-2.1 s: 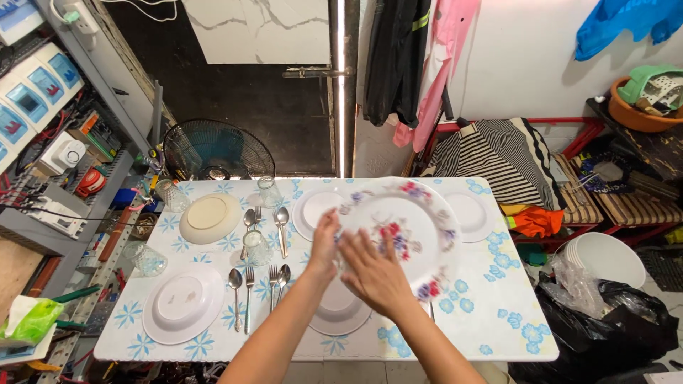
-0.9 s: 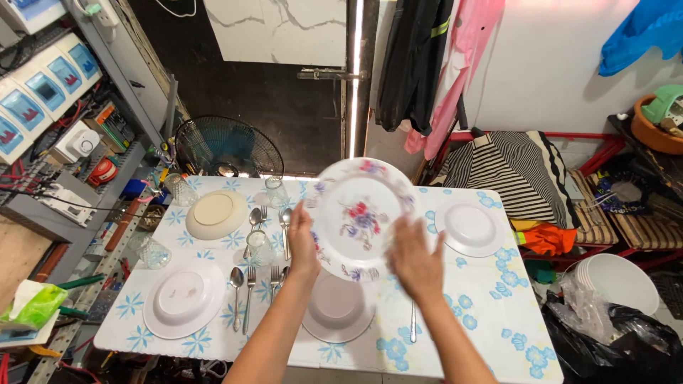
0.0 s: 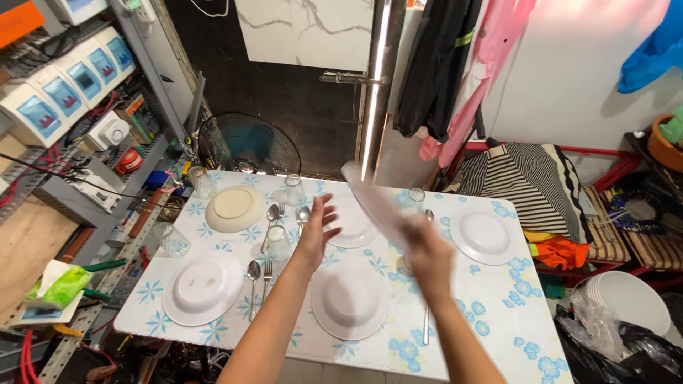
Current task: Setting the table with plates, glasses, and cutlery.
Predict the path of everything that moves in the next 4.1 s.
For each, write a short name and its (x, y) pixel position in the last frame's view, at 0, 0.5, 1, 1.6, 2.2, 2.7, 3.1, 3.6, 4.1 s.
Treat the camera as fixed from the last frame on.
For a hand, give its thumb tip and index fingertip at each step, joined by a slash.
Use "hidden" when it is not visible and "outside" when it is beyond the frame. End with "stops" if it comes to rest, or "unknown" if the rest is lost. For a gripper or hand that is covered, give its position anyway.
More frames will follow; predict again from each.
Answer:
floral-patterned plate: (382, 211) (358, 223) (360, 227) (348, 222) (336, 229) (342, 215) (335, 234) (321, 232) (360, 253)
small white tissue: hidden (437, 230) hidden hidden hidden hidden hidden (321, 257) hidden
left hand: (312, 199)/(334, 196) (288, 211)/(302, 207) (290, 215)/(305, 212) (278, 209)/(292, 207) (268, 207)/(284, 205) (273, 207)/(291, 204) (269, 203)/(286, 202) (252, 214)/(267, 210) (302, 221)/(315, 223)
right hand: (416, 233)/(410, 221) (428, 226)/(428, 224) (320, 275)/(322, 243) (328, 269)/(334, 239) (350, 256)/(366, 228) (292, 272)/(288, 240) (343, 230)/(361, 202) (324, 265)/(324, 239) (294, 272)/(296, 244)

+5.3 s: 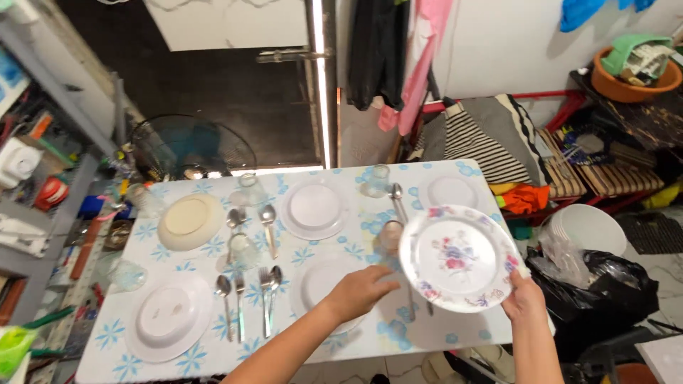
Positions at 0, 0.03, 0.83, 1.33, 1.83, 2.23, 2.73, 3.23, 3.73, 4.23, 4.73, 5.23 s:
floral-patterned plate: (460, 258) (465, 258) (466, 288) (471, 271) stops
left hand: (382, 292)/(395, 287) (383, 288)/(396, 282) (383, 256)/(386, 248) (389, 259)/(391, 251) (378, 204)/(378, 192) (382, 186)/(394, 163) (364, 198)/(356, 187) (380, 196)/(364, 191) (379, 201)/(360, 185) (368, 216)/(349, 200) (301, 263)/(294, 253) (273, 249)/(270, 241)
right hand: (513, 268)/(503, 262) (519, 270)/(508, 263) (512, 290)/(515, 288) (452, 252)/(436, 238) (419, 245)/(420, 244) (414, 253)/(413, 253) (419, 252)/(417, 251) (422, 256)/(420, 253) (416, 257)/(412, 251) (415, 257)/(413, 254) (428, 250)/(420, 240) (382, 235)/(371, 233)

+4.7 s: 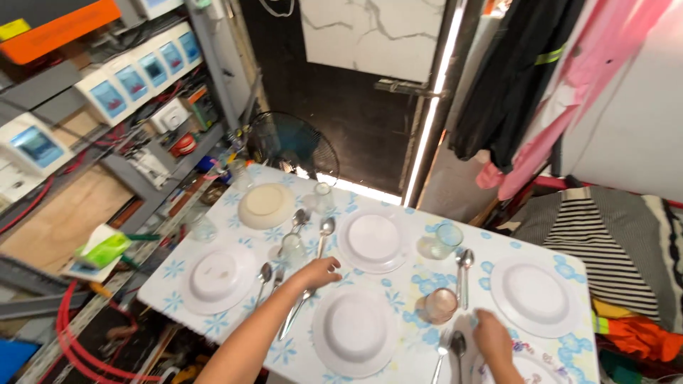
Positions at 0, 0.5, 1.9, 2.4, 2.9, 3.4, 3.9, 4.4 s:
left hand: (341, 278)/(339, 266) (319, 255)/(320, 247) (332, 203)/(338, 195) (329, 199)/(327, 185) (334, 204)/(322, 188) (335, 208)/(322, 187) (310, 208)/(292, 188) (259, 230)/(251, 221)
right hand: (481, 323)/(476, 308) (429, 286)/(419, 278) (379, 252)/(373, 242) (376, 249)/(374, 244) (377, 251)/(375, 245) (375, 252)/(373, 244) (377, 248)/(376, 239) (352, 230)/(342, 224)

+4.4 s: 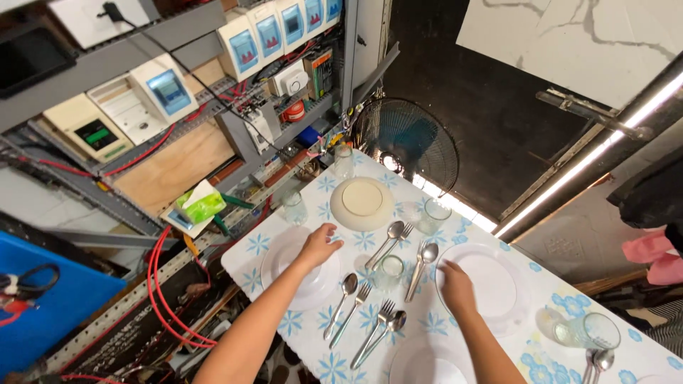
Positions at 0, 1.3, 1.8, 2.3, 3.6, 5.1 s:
clear textured drinking glass: (343, 162) (345, 147) (342, 153) (338, 151) (334, 161) (334, 161)
clear drinking glass: (388, 272) (388, 272) (388, 272) (388, 272) (388, 272) (385, 254)
left hand: (343, 242)/(335, 227) (347, 166)/(359, 157) (345, 169)/(356, 160) (347, 171)/(332, 164) (360, 200)/(351, 186) (396, 269)/(378, 244)
right hand: (449, 278)/(438, 266) (385, 228)/(380, 214) (382, 231)/(379, 214) (384, 230)/(380, 216) (402, 221)/(399, 212) (462, 354)/(455, 345)

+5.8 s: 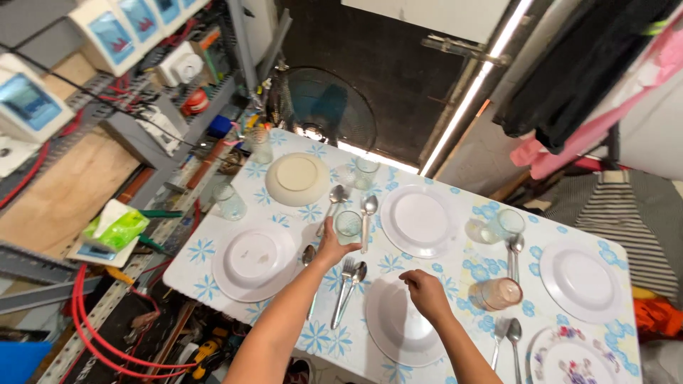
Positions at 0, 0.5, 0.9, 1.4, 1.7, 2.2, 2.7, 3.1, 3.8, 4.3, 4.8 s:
clear textured drinking glass: (228, 201) (228, 201) (228, 201) (229, 192) (230, 193) (243, 189) (232, 188) (232, 195) stops
pink-tinted drinking glass: (498, 293) (498, 293) (498, 293) (498, 293) (498, 293) (498, 293) (498, 293) (498, 293) (498, 293) (498, 293) (499, 277)
left hand: (360, 246)/(331, 217) (299, 232)/(289, 221) (256, 234)/(257, 228) (247, 214)/(256, 195) (222, 209)/(252, 191) (240, 198)/(237, 176) (247, 201)/(223, 182) (249, 217)/(222, 204) (330, 218)/(329, 212) (421, 265)/(422, 255) (496, 299)/(515, 288)
right hand: (409, 281)/(402, 278) (362, 250)/(355, 248) (353, 224)/(344, 220) (341, 224)/(350, 206) (344, 223)/(349, 207) (340, 231)/(345, 204) (338, 230)/(344, 202) (337, 230)/(344, 202) (420, 253)/(416, 248) (501, 300)/(495, 293) (557, 338)/(551, 330)

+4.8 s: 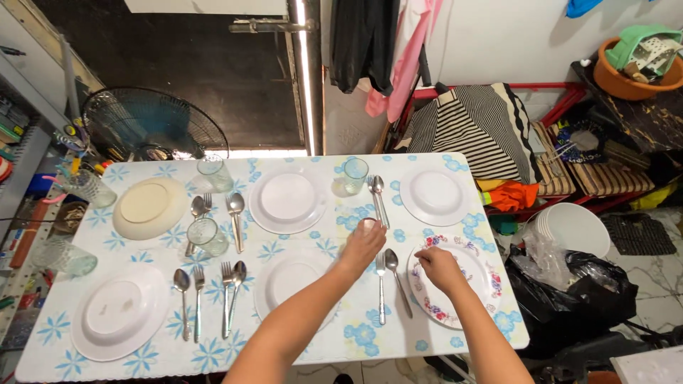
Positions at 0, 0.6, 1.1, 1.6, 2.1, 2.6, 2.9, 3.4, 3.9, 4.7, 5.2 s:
floral-patterned plate: (455, 281) (455, 281) (455, 281) (455, 275) (462, 274) (428, 244) (403, 245) (362, 246) (336, 233) (340, 220) (356, 230)
pink-tinted drinking glass: (368, 227) (349, 226) (368, 221) (363, 231) (366, 237) (366, 237) hidden hidden hidden hidden hidden
left hand: (373, 247)/(384, 231) (350, 230)/(361, 214) (378, 239)/(357, 216) (369, 257)/(345, 232) (400, 268)/(395, 271) (389, 231)/(394, 223) (348, 229)/(360, 223) (286, 233)/(310, 229) (253, 235)/(277, 225) (255, 222)/(283, 214) (282, 216)/(305, 213)
right hand: (420, 259)/(416, 255) (438, 278)/(433, 274) (424, 275)/(418, 270) (429, 289)/(433, 280) (443, 295)/(443, 289) (450, 266)/(455, 251) (413, 239)/(426, 209) (320, 248)/(332, 209) (323, 256)/(334, 214) (312, 306)/(304, 266) (318, 309)/(313, 254)

